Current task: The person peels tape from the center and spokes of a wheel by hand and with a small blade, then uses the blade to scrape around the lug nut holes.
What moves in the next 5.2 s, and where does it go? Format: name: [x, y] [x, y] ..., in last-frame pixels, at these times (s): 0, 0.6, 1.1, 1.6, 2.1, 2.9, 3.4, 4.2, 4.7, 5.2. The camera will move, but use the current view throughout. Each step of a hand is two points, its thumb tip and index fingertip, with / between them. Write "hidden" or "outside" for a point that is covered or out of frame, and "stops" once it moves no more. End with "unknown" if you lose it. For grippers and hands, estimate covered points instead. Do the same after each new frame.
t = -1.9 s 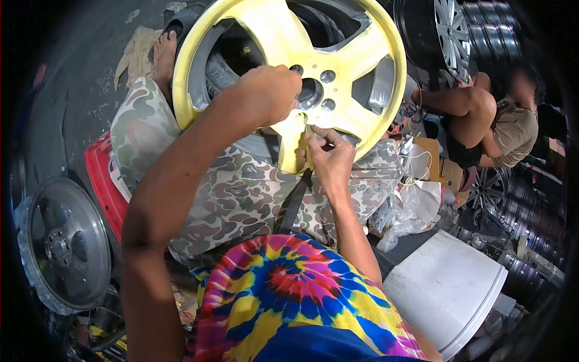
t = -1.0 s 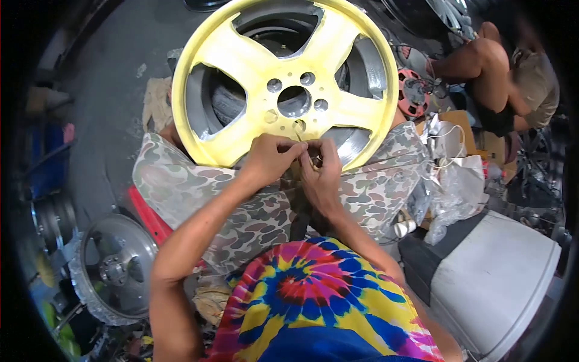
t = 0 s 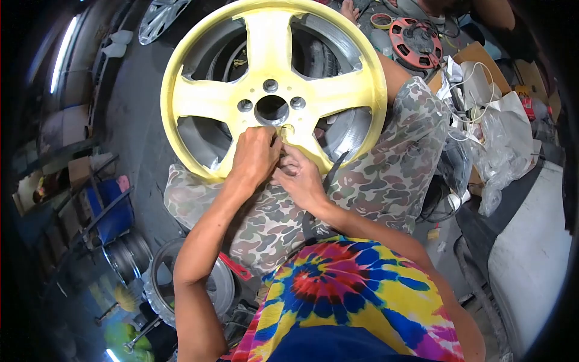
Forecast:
small yellow-handled blade: [281, 145] [280, 149] [282, 149] [289, 153] [290, 156] [292, 145] [290, 144] [300, 138] [308, 148] [321, 145]
left hand: [278, 139]/[271, 140] [279, 137]/[273, 142] [282, 139]/[272, 142] [286, 139]/[282, 151] [287, 143]/[284, 155] [293, 155]/[297, 154] [293, 160]/[289, 146] [286, 148]/[283, 137] [289, 140]/[290, 140] [290, 135]/[285, 137]
right hand: [270, 170]/[279, 146] [275, 171]/[280, 149] [275, 174]/[282, 150] [285, 168]/[291, 149] [289, 171]/[294, 151] [299, 156]/[295, 143] [298, 154]/[295, 142] [309, 152]/[304, 134] [316, 155]/[311, 142] [325, 151]/[320, 138]

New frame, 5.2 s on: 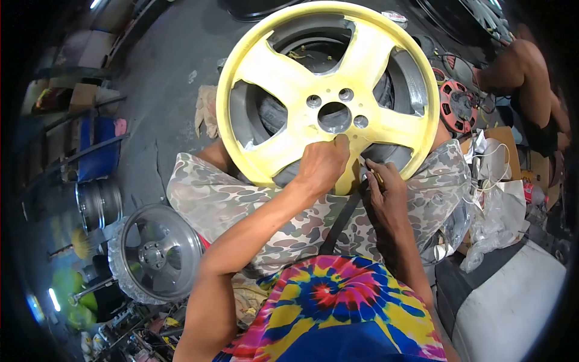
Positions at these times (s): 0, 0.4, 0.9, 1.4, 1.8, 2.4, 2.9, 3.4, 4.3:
small yellow-handled blade: [369, 168] [370, 167] [358, 159] [351, 164] [345, 164] [345, 149] [334, 133] [322, 125] [327, 127]
small yellow tape piece: [341, 138] [265, 111] hidden hidden hidden hidden hidden hidden hidden
left hand: [343, 148]/[336, 147] [258, 111]/[261, 108] [293, 88]/[290, 76] [286, 84]/[282, 72] [296, 119]/[303, 109] [319, 126]/[304, 110] [323, 137]/[301, 111] [318, 131]/[302, 113] [321, 128]/[301, 112]
right hand: [371, 174]/[370, 161] [368, 172]/[367, 159] [363, 170]/[360, 158] [355, 171]/[350, 160] [349, 169]/[346, 160] [350, 153]/[351, 148] [336, 132]/[333, 124] [333, 130]/[322, 122] [338, 135]/[327, 120]

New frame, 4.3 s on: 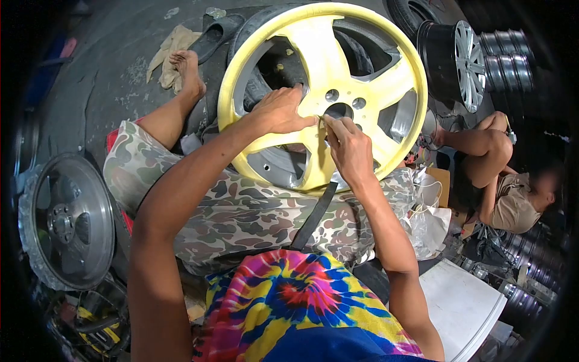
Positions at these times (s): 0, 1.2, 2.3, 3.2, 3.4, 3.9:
small yellow-handled blade: [324, 125] [321, 135] [400, 165] [406, 45] [411, 53] [346, 146]
left hand: [314, 122]/[293, 96] [316, 123]/[293, 98] [315, 124]/[278, 116] [323, 143]/[313, 152] [325, 158]/[309, 170] [317, 171]/[323, 153]
right hand: [331, 136]/[327, 118] [324, 139]/[327, 130] [399, 156]/[396, 159] [401, 41]/[409, 37] [405, 50]/[417, 43] [351, 154]/[351, 145]

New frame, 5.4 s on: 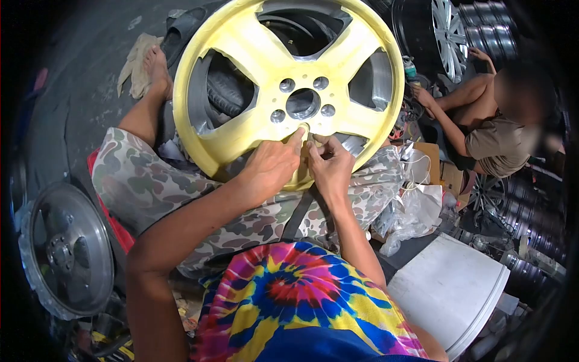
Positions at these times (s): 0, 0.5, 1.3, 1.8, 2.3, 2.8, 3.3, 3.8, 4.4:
small yellow-handled blade: [311, 141] [337, 157] [377, 156] [404, 82] [387, 119] [328, 132] [327, 131] [329, 134] [331, 133]
left hand: [276, 163]/[286, 148] [293, 125]/[270, 123] [268, 111]/[238, 117] [285, 139]/[270, 157] [285, 190]/[265, 185] [244, 65]/[238, 70] [244, 73]/[238, 73] [236, 83]/[229, 81] [236, 90]/[229, 85]
right hand: [310, 143]/[312, 139] [340, 145]/[344, 138] [374, 144]/[369, 149] [396, 75]/[398, 76] [384, 125]/[384, 109] [328, 139]/[332, 128] [326, 137]/[328, 124] [328, 141]/[331, 132] [335, 143]/[335, 131]

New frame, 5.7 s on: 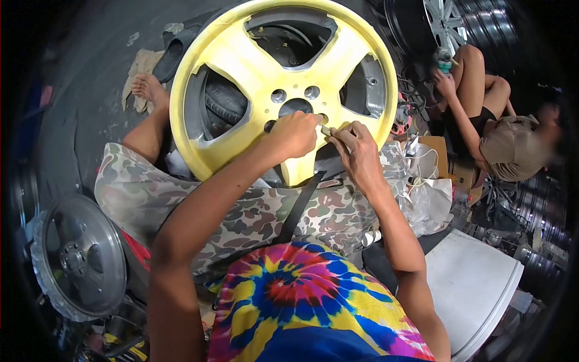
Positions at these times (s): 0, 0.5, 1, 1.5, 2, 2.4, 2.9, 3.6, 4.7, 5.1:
small yellow-handled blade: [329, 133] [330, 130] [334, 128] [353, 160] [395, 154] [390, 157] [387, 154] [388, 154] [312, 156] [314, 153]
small yellow tape piece: [323, 119] [323, 119] [323, 119] [322, 117] [291, 32] [286, 33] hidden hidden hidden hidden
left hand: [312, 131]/[320, 118] [312, 128]/[322, 120] [319, 128]/[319, 123] [324, 127]/[314, 128] [279, 28]/[281, 24] [278, 35]/[280, 28] [291, 84]/[277, 64] [286, 96]/[274, 70] [262, 163]/[277, 145] [263, 166]/[274, 149]
right hand: [334, 141]/[335, 134] [339, 139]/[333, 129] [345, 140]/[339, 129] [356, 169]/[358, 159] [398, 159]/[399, 153] [394, 161]/[395, 156] [391, 159]/[391, 155] [390, 159]/[391, 155] [308, 164]/[314, 157] [308, 161]/[313, 156]

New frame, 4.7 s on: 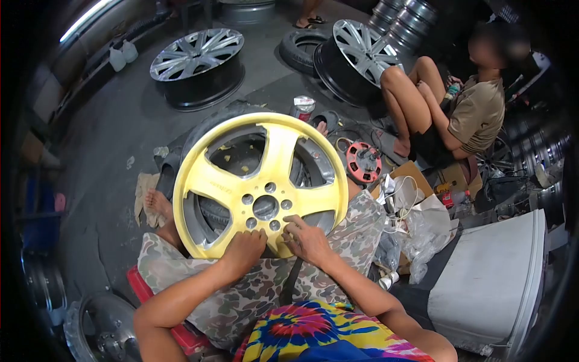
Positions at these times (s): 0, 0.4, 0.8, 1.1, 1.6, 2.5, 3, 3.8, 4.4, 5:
small yellow-handled blade: [288, 232] [288, 229] [289, 234] [294, 235] [286, 234] [259, 221] [246, 217] stops
left hand: [254, 248]/[261, 232] [255, 250]/[259, 235] [260, 248]/[260, 236] [219, 151]/[223, 163] [123, 68]/[129, 65] [218, 198]/[210, 202] [230, 227]/[218, 231] [228, 226]/[219, 228] stops
right hand: [287, 238]/[289, 232] [285, 237]/[287, 232] [285, 235]/[289, 230] [292, 236]/[294, 231] [284, 238]/[286, 229] [263, 220]/[263, 216] [247, 217]/[249, 217] [245, 219]/[247, 216] [247, 219]/[248, 215] [249, 224]/[245, 213]

